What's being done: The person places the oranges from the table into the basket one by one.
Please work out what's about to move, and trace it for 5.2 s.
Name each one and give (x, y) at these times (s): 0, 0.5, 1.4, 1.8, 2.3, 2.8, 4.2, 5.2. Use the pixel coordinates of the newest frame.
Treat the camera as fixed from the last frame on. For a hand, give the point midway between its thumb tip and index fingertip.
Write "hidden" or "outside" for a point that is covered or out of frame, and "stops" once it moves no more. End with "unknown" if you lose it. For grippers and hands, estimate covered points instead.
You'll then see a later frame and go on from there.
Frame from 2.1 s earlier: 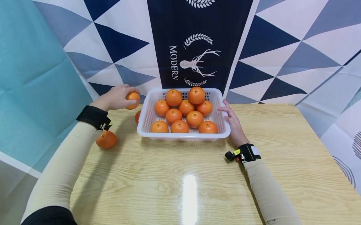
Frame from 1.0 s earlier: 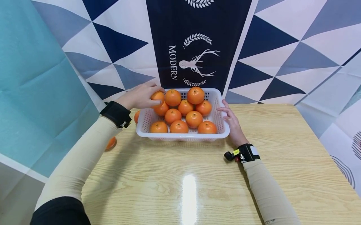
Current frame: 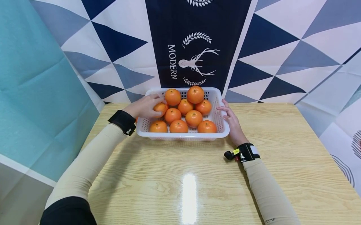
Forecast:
left hand: (170, 109) (171, 111) (168, 109) (167, 108) (165, 102) (155, 104) (144, 113) (152, 117)

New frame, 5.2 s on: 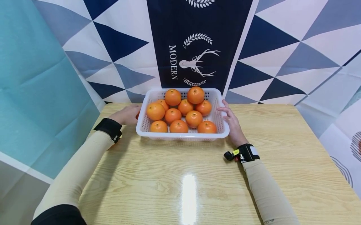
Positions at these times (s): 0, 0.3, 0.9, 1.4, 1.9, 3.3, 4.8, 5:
orange: (138, 116) (138, 116) (137, 115) (131, 118) (129, 113) (136, 94) (179, 97) (182, 98)
left hand: (152, 117) (153, 117) (150, 116) (140, 117) (138, 113) (145, 94) (187, 97) (190, 99)

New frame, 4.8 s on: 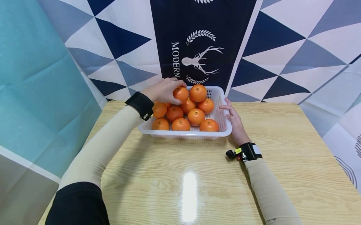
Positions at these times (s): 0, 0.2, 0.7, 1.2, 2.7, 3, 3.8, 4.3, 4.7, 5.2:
orange: (181, 95) (184, 96) (186, 103) (186, 109) stops
left hand: (189, 95) (193, 97) (196, 104) (195, 109) (190, 100) (177, 98) (140, 107) (125, 110) (123, 116) (122, 131)

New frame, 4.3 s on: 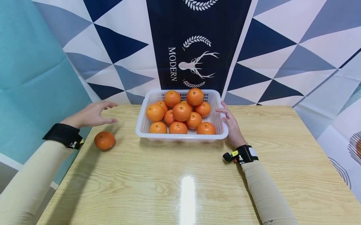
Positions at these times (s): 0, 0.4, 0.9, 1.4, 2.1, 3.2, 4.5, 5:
orange: (104, 141) (104, 141) (104, 141) (106, 140) (108, 141) (110, 120) (140, 109) (158, 108)
left hand: (123, 113) (121, 119) (120, 134) (119, 141) (118, 143) (120, 120) (150, 110) (167, 110)

